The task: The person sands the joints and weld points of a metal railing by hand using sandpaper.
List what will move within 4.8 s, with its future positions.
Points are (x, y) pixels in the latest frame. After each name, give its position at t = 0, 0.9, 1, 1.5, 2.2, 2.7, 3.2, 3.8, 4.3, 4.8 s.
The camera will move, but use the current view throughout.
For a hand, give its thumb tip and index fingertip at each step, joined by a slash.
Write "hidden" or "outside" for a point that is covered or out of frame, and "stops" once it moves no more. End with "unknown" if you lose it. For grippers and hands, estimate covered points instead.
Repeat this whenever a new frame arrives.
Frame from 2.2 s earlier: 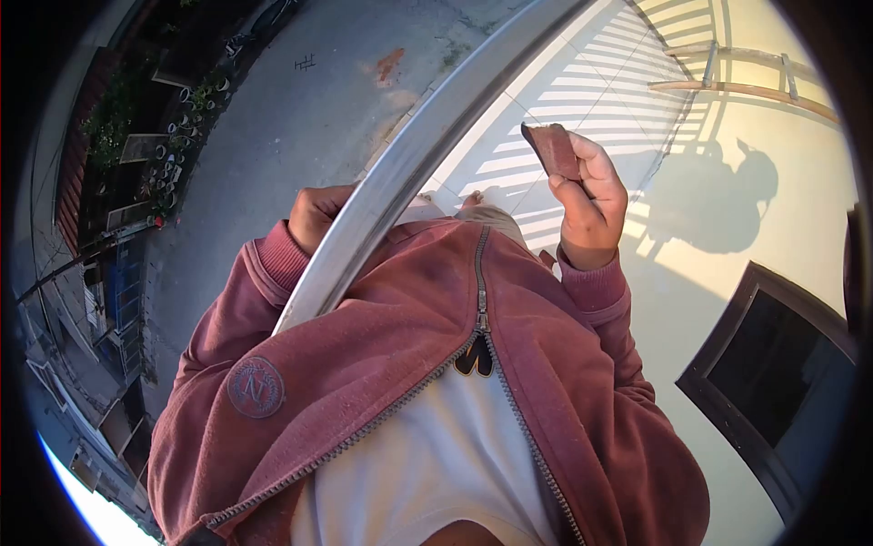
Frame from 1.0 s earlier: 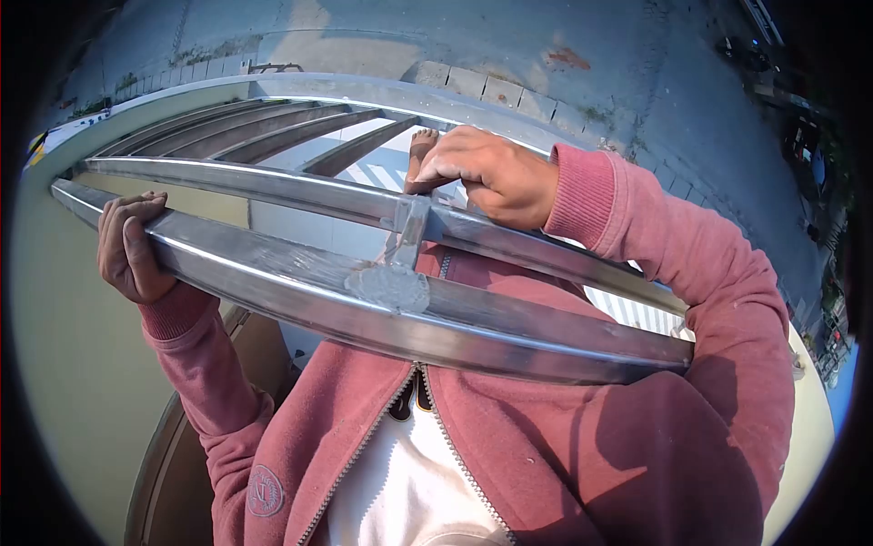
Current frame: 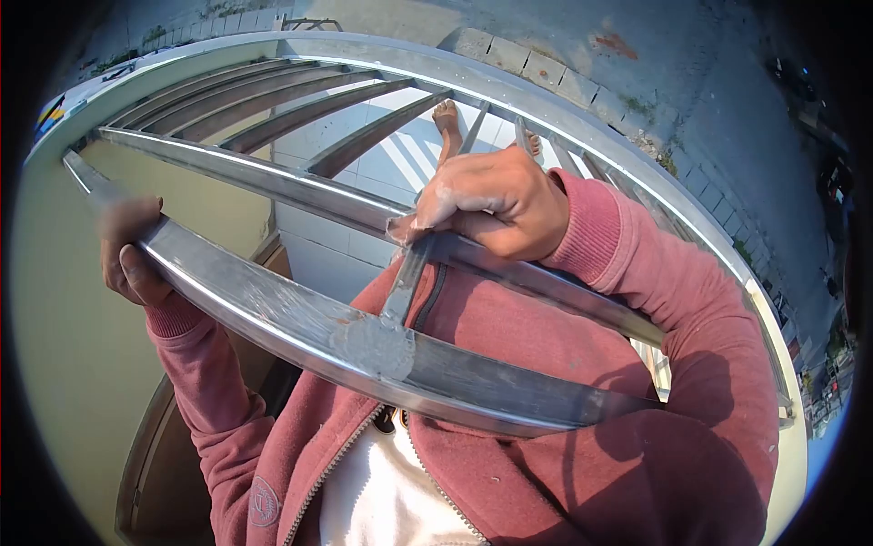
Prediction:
folded reddish-brown sandpaper: (405, 229) (409, 242) (417, 225) (418, 213) (406, 196) (365, 182) (456, 216) (437, 212) (472, 214) (372, 185)
left hand: (129, 247)/(151, 200) (129, 253)/(150, 207) (128, 254)/(150, 207) (129, 255)/(149, 205) (129, 257)/(149, 203) (129, 257)/(149, 204) (127, 260)/(149, 206) stops
right hand: (454, 226)/(429, 237) (464, 227)/(441, 236) (464, 214)/(433, 219) (450, 214)/(421, 205) (416, 201)/(398, 190) (403, 194)/(386, 185) (459, 215)/(445, 208) (456, 221)/(443, 210) (489, 218)/(477, 202) (411, 203)/(399, 196)

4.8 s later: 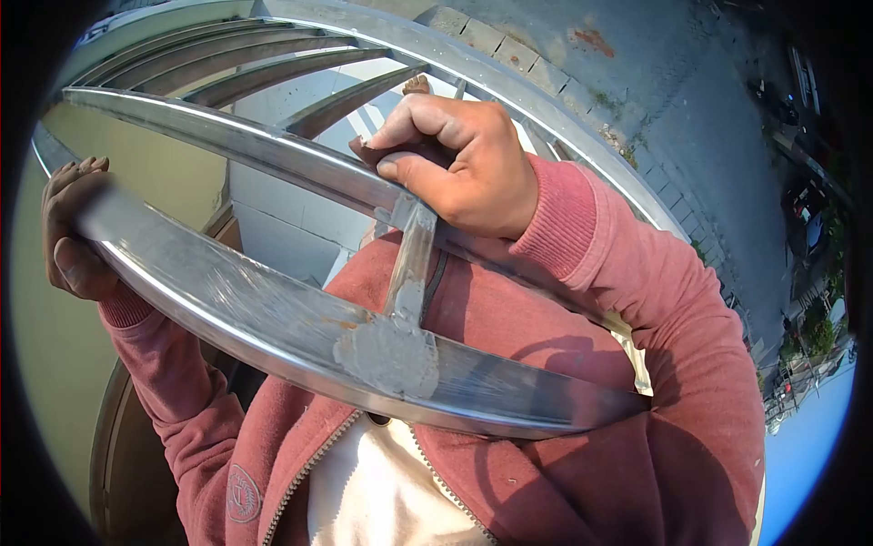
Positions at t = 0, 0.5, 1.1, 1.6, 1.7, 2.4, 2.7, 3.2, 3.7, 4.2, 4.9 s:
folded reddish-brown sandpaper: (370, 152) (431, 191) (384, 210) (404, 213) (424, 171) (422, 154) (447, 194) (389, 260) (340, 329) (395, 368) (402, 389)
right hand: (413, 177)/(401, 167) (441, 191)/(436, 181) (429, 202)/(417, 195) (451, 194)/(443, 195) (451, 193)/(449, 195) (438, 169)/(427, 169) (455, 190)/(449, 188) (446, 263)/(430, 266) (408, 367)/(420, 355) (419, 370)/(416, 376) (419, 381)/(430, 409)

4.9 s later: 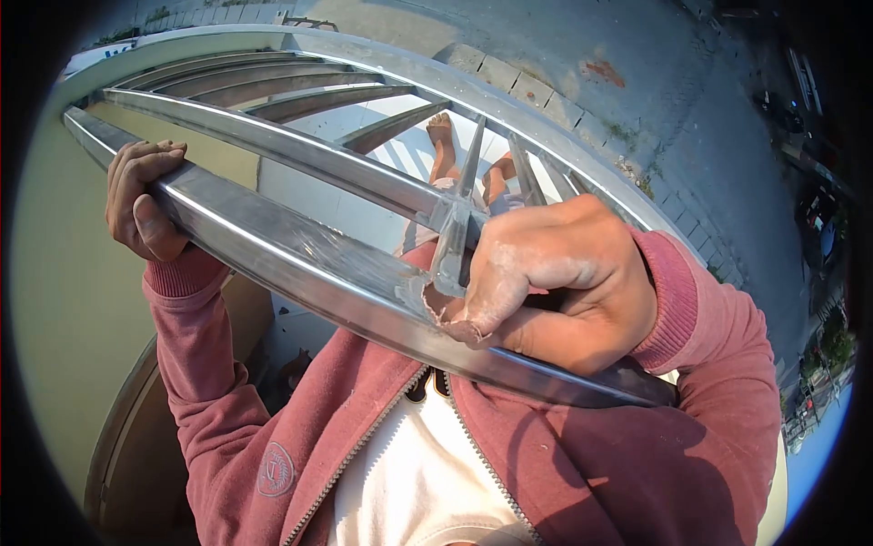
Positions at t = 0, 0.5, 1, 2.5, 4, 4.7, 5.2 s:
folded reddish-brown sandpaper: (452, 314) (362, 249) (433, 253) (442, 306) (731, 297) (744, 290) (712, 282)
left hand: (151, 196)/(174, 151) (152, 200)/(175, 150) (152, 196)/(174, 151) (153, 197)/(175, 152) (369, 326)/(471, 274) (374, 360)/(450, 281) (394, 334)/(408, 302)
right hand: (464, 312)/(474, 326) (416, 271)/(408, 266) (454, 264)/(455, 260) (465, 301)/(471, 302) (733, 304)/(741, 300) (742, 308)/(753, 301) (708, 303)/(716, 303)

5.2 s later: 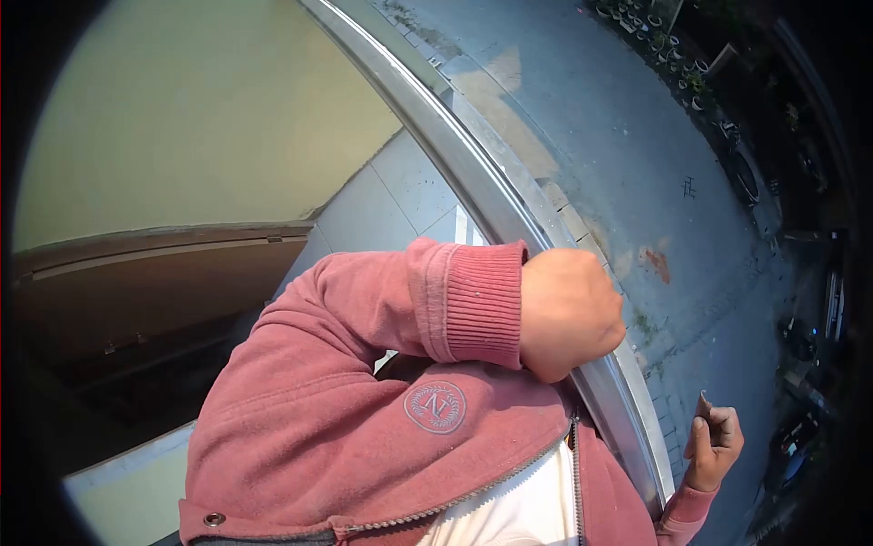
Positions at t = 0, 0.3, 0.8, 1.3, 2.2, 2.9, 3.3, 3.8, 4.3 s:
folded reddish-brown sandpaper: (704, 408) (716, 409) (736, 411) (755, 412) (519, 470) (490, 523) (488, 532) (500, 520) (481, 456)
left hand: (548, 345)/(566, 330) (574, 359)/(575, 347) (573, 351)/(581, 331) (549, 333)/(567, 330) (458, 325)/(490, 320) (547, 396)/(572, 353) (586, 389)/(575, 321) (520, 346)/(561, 348) (419, 402)/(510, 420)
right hand: (698, 421)/(703, 423) (667, 415)/(669, 402) (711, 383)/(714, 368) (747, 419)/(751, 417) (509, 475)/(511, 479) (485, 524)/(487, 527) (484, 532)/(485, 535) (495, 519)/(496, 522) (484, 473)/(507, 479)

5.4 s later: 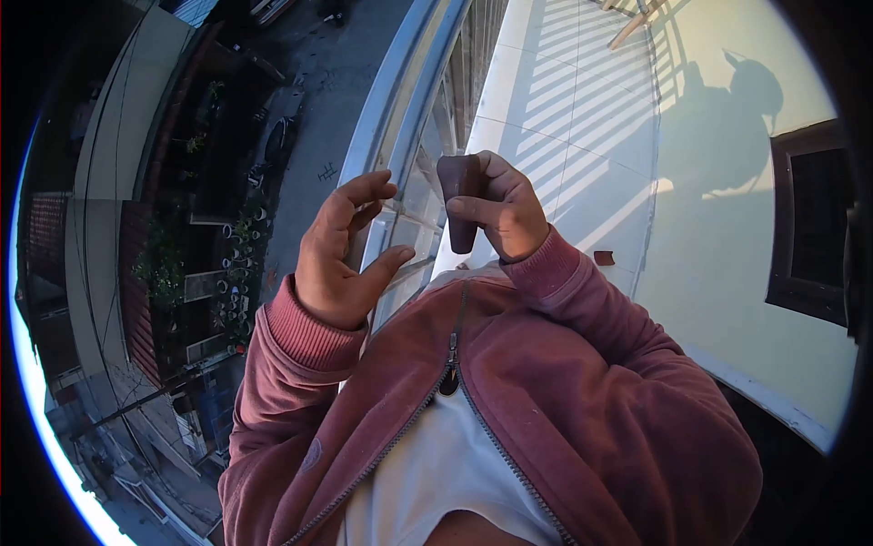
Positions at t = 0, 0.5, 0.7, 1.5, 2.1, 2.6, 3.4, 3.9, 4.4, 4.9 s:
folded reddish-brown sandpaper: (460, 195) (405, 144) (414, 117) (406, 143) (416, 103) hidden hidden (417, 140) (427, 155) (420, 171)
left hand: (405, 260)/(386, 189) (390, 262)/(370, 155) (389, 260)/(369, 153) (399, 251)/(368, 157) (400, 255)/(371, 158) (398, 256)/(372, 159) (402, 261)/(378, 163) (411, 256)/(375, 159) (403, 262)/(378, 163) (408, 260)/(380, 166)
right hand: (455, 201)/(454, 169) (424, 143)/(421, 140) (425, 136)/(421, 133) (424, 141)/(410, 141) (430, 123)/(417, 121) (421, 115)/(416, 114) (422, 120)/(420, 120) (424, 136)/(422, 136) (434, 135)/(436, 133) (421, 142)/(423, 136)

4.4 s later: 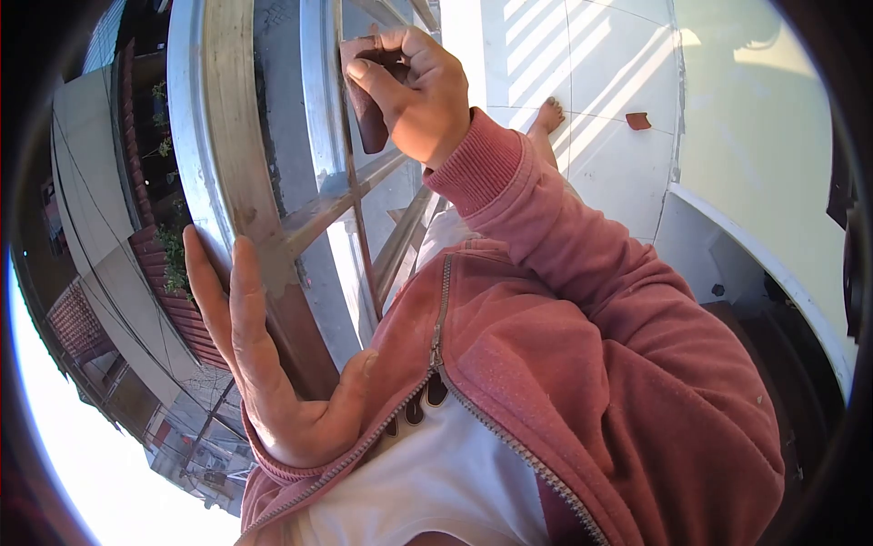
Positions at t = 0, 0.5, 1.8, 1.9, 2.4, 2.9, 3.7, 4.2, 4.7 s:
folded reddish-brown sandpaper: (364, 93) (363, 123) (349, 46) (355, 24) (370, 54) (371, 55) (340, 59) (344, 91) (360, 50)
left hand: (377, 344)/(236, 240) (382, 341)/(248, 234) (379, 339)/(276, 235) (381, 339)/(276, 236) (374, 349)/(269, 242) (384, 359)/(288, 243) (376, 383)/(334, 295) (366, 371)/(330, 307) (380, 381)/(329, 320)
right hand: (361, 57)/(364, 51) (344, 78)/(345, 66) (311, 131)/(335, 50) (322, 107)/(347, 46) (350, 86)/(380, 54) (349, 64)/(353, 33) (322, 124)/(335, 46) (320, 158)/(333, 78) (345, 89)/(323, 72)

